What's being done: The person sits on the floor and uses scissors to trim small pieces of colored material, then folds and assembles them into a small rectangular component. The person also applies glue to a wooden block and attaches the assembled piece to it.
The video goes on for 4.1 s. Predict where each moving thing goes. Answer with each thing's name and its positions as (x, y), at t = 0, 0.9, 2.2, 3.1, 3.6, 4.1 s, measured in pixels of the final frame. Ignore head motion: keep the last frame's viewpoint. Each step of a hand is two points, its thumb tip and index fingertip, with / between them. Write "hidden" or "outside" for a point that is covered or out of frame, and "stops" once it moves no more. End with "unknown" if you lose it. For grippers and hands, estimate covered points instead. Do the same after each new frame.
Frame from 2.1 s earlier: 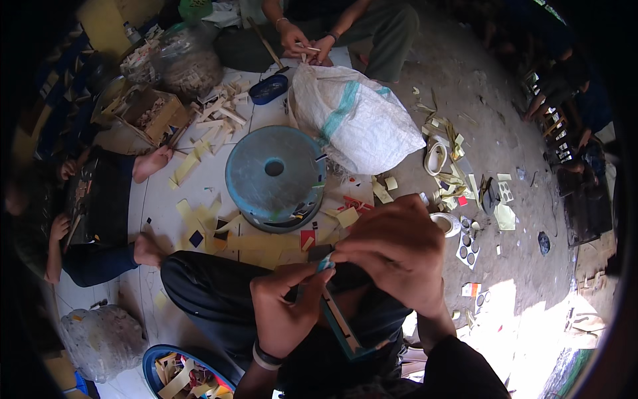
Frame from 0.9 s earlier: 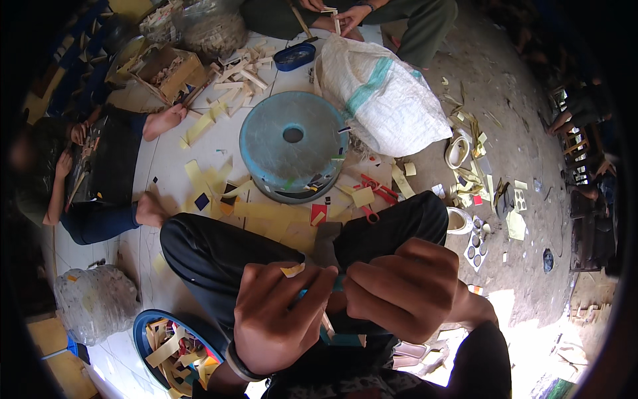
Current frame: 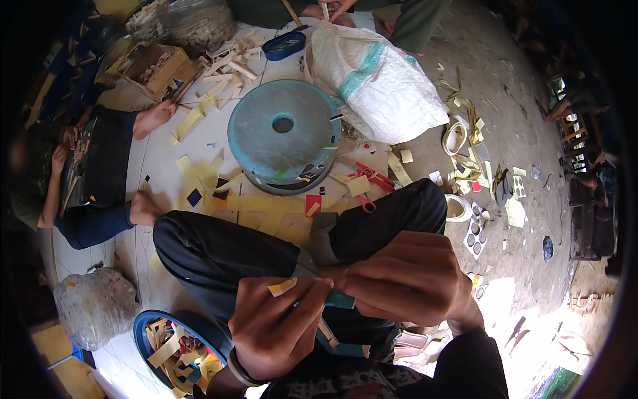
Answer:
teal U-shaped wooden frame piece: (327, 332) (338, 350) (306, 305) (287, 286) (222, 296) (214, 315)
pink-handled scissors: (363, 199) (363, 199) (363, 199) (358, 187) (356, 183) (376, 225)
small yellow-backed sticker strip: (282, 286) (308, 286) (265, 248) (255, 244) (249, 241) hidden
left hand: (305, 303)/(323, 286) (331, 312)/(338, 298) (299, 260)/(300, 247) (269, 248)/(275, 239) (214, 261)/(221, 245) (206, 293)/(187, 274)
right hand: (361, 303)/(352, 280) (369, 304)/(368, 289) (365, 191)/(367, 172) (370, 201)/(357, 172) (376, 186)/(359, 164) (398, 226)/(396, 217)

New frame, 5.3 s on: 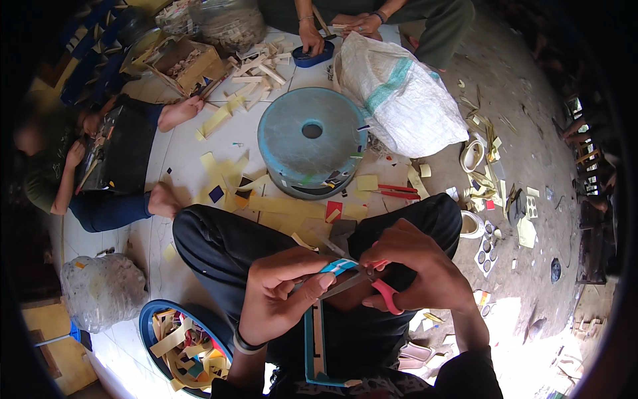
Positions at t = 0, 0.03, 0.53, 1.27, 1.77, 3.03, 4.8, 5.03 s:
teal U-shaped wooden frame piece: (316, 334) (317, 334) (317, 339) (316, 342) (318, 337) hidden (302, 259) (304, 245)
pink-handled scissors: (365, 273) (365, 273) (359, 280) (360, 280) (364, 280) hidden hidden (372, 216)
left hand: (328, 282)/(336, 262) (329, 283)/(338, 263) (321, 293)/(334, 267) (327, 294)/(333, 272) (331, 293)/(338, 269) (291, 255)/(293, 238) (295, 227)/(292, 220) (287, 216)/(281, 209)
right hand: (371, 298)/(367, 264) (369, 299)/(365, 266) (364, 296)/(355, 268) (369, 295)/(356, 268) (375, 294)/(362, 264) (340, 221)/(348, 195) (331, 263)/(315, 238) (308, 274)/(297, 241)

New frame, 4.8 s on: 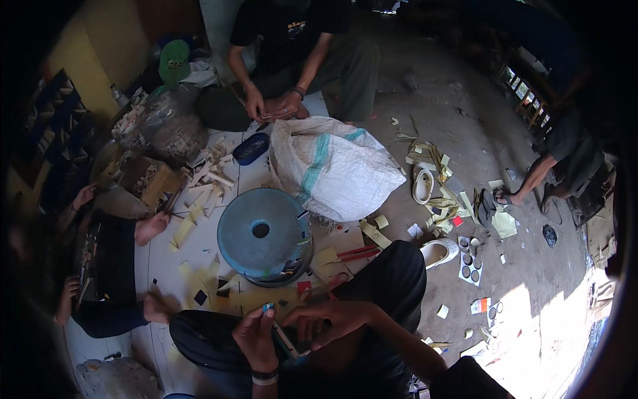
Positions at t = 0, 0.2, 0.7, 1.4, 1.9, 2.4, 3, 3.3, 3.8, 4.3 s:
teal U-shaped wooden frame piece: (284, 338) (280, 327) (297, 328) (329, 293) (352, 282) (367, 275) (361, 277) stops
small yellow-backed sticker strip: hidden hidden hidden hidden (256, 303) (252, 294) (248, 267) (250, 276) hidden hidden
left hand: (269, 314)/(265, 309) (260, 307)/(254, 302) (281, 315)/(277, 303) (270, 305)/(263, 306) (263, 309)/(248, 313) (262, 295)/(255, 290) (258, 273)/(244, 271) (260, 283)/(253, 284) (251, 286)/(249, 283) (248, 278)/(244, 276)
right hand: (310, 335)/(291, 318) (290, 349)/(272, 325) (305, 342)/(294, 332) (330, 289)/(326, 291) (354, 269)/(346, 274) (373, 262)/(366, 265) (363, 265)/(359, 269) stops

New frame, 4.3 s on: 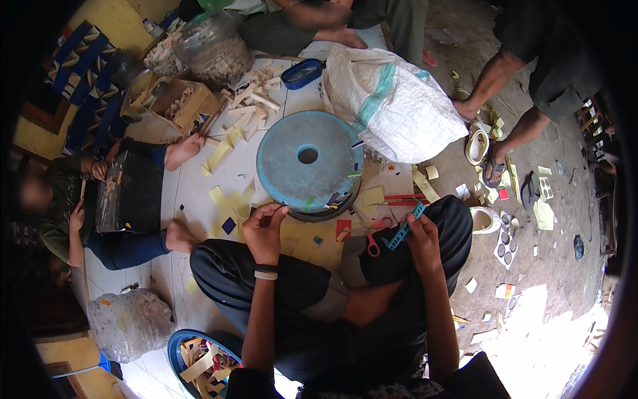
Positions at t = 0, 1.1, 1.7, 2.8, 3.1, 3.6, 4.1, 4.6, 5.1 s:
teal U-shaped wooden frame piece: (405, 227) (404, 229) (403, 228) (400, 228) (401, 227) (331, 295) (345, 287) stops
left hand: (285, 209)/(280, 206) (306, 235)/(288, 209) (310, 234)/(282, 205) (315, 238)/(288, 207) (318, 240)/(296, 206) (331, 302)/(335, 302) (312, 248)/(299, 243) (299, 237)/(295, 227) (286, 252)/(285, 222)
right hand: (411, 215)/(404, 219) (411, 215)/(404, 217) (411, 215)/(403, 218) (408, 215)/(400, 217) (408, 216)/(400, 217) (336, 282)/(333, 285) (378, 235)/(378, 216) (374, 247)/(374, 224) (391, 243)/(388, 225)

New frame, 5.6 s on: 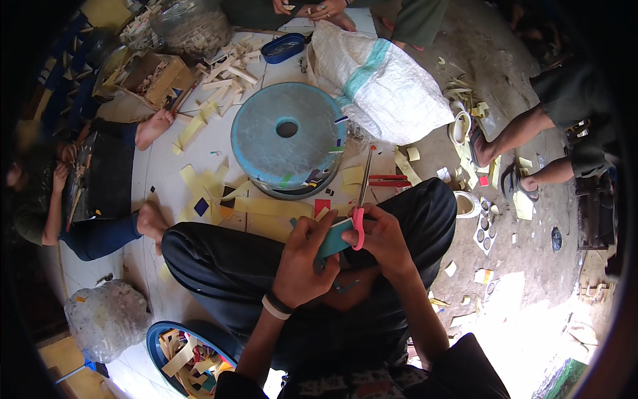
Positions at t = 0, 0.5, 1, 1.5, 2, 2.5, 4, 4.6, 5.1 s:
pink-handled scissors: (360, 206) (396, 200) (354, 247) (352, 243) (353, 242) (351, 244) (360, 211) (366, 191) (366, 191)
teal sticker sheet: (335, 238) (340, 217) (333, 197) (345, 211) (343, 212) (340, 212) (324, 227) (323, 222) (322, 230)
left hand: (332, 257)/(334, 213) (321, 231)/(320, 223) (307, 216)/(312, 208) (324, 224)/(326, 220) (322, 226)/(323, 222) (319, 228)/(320, 221) (317, 233)/(319, 229) (315, 227)/(319, 227) (310, 227)/(313, 225)
right hand: (345, 235)/(350, 211) (370, 222)/(380, 202) (343, 286)/(345, 254) (341, 285)/(342, 250) (341, 285)/(343, 250) (340, 286)/(343, 255) (358, 211)/(357, 189) (325, 224)/(324, 215) (326, 231)/(324, 223)

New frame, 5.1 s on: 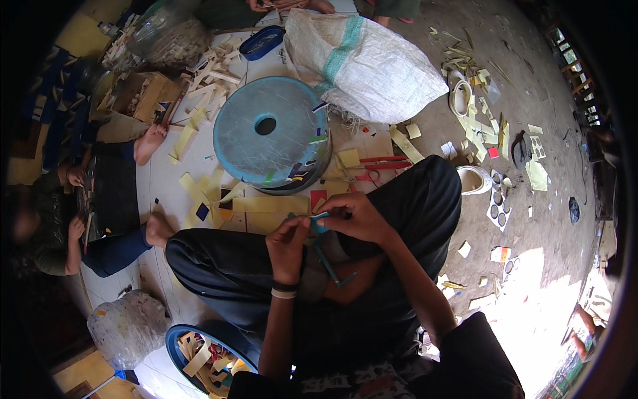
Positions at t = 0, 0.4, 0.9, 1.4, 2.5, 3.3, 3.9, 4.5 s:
teal sticker sheet: (318, 222) (318, 221) (320, 221) (320, 219) (321, 215) (291, 218) (325, 231) (325, 236)
left hand: (305, 220)/(309, 219) (300, 218)/(308, 217) (305, 219)/(309, 217) (301, 218)/(305, 216) (307, 223)/(310, 220) (289, 221)/(293, 218) (307, 220)/(319, 225) (308, 223)/(321, 226)
right hand: (321, 224)/(319, 215) (321, 220)/(320, 214) (321, 221)/(321, 215) (322, 219)/(322, 213) (321, 219)/(318, 207) (348, 199)/(346, 189) (324, 224)/(321, 219) (321, 230)/(318, 224)

